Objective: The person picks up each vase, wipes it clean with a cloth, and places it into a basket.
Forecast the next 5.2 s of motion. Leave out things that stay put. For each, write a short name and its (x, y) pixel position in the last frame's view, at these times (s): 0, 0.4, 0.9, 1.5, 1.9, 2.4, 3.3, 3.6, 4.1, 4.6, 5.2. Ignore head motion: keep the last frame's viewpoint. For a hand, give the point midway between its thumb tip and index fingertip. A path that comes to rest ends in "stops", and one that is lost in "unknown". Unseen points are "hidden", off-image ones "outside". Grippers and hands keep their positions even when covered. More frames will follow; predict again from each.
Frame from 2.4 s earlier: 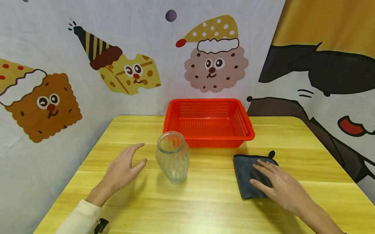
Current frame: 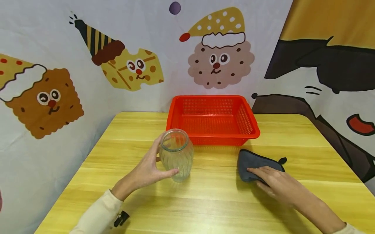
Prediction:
clear ribbed glass vase: (177, 156) (178, 157) (180, 156) (186, 156) (189, 155) (194, 156) (206, 159) stops
dark gray cloth: (260, 167) (256, 169) (255, 168) (251, 165) (250, 165) (246, 163) (241, 159) (238, 160) (233, 161) stops
left hand: (174, 151) (175, 152) (178, 152) (185, 151) (188, 151) (194, 151) (205, 154) stops
right hand: (252, 178) (256, 167) (258, 162) (256, 157) (255, 155) (251, 154) (243, 148) (236, 149) (229, 152) (232, 154) (233, 155)

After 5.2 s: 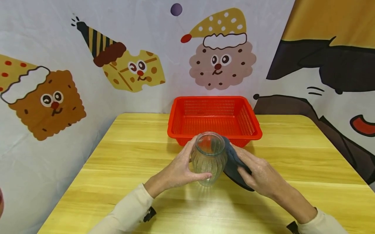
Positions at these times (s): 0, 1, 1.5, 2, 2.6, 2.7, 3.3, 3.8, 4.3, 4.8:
dark gray cloth: (236, 164) (236, 166) (236, 167) (236, 168) (237, 170) (236, 170) (236, 172) (236, 173) (237, 175) (237, 177)
right hand: (235, 156) (236, 160) (238, 162) (239, 163) (240, 164) (239, 164) (239, 166) (239, 168) (238, 170) (237, 173)

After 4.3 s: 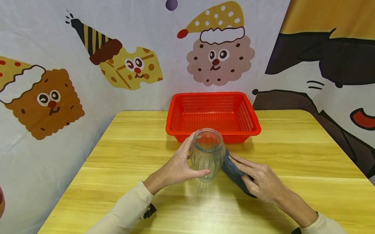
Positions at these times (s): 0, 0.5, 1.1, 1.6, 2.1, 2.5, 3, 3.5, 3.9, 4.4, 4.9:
right hand: (237, 167) (236, 169) (235, 173) (235, 172) (234, 174) (234, 175) (234, 176) (232, 177) (230, 178) stops

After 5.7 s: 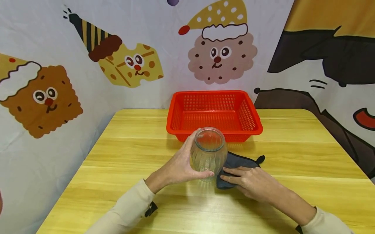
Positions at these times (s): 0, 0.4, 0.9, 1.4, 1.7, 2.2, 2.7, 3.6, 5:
dark gray cloth: (236, 170) (253, 169) (252, 159) (249, 155) (245, 154) (239, 154) (237, 156) stops
right hand: (230, 182) (250, 161) (254, 147) (248, 142) (243, 141) (234, 142) (233, 143) (234, 145) (235, 146)

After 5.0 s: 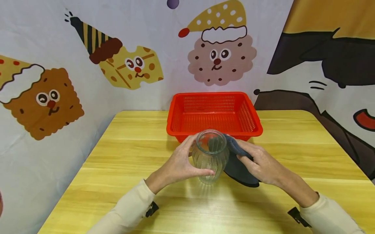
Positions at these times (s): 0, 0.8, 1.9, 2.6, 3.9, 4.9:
dark gray cloth: (237, 160) (238, 162) (237, 163) (237, 164) (238, 166) (238, 169)

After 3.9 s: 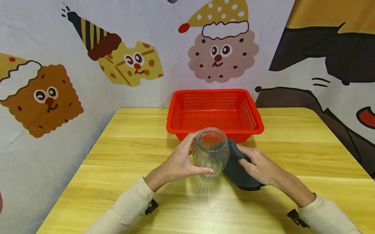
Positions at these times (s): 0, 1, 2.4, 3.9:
right hand: (235, 151) (233, 153) (232, 163) (231, 158)

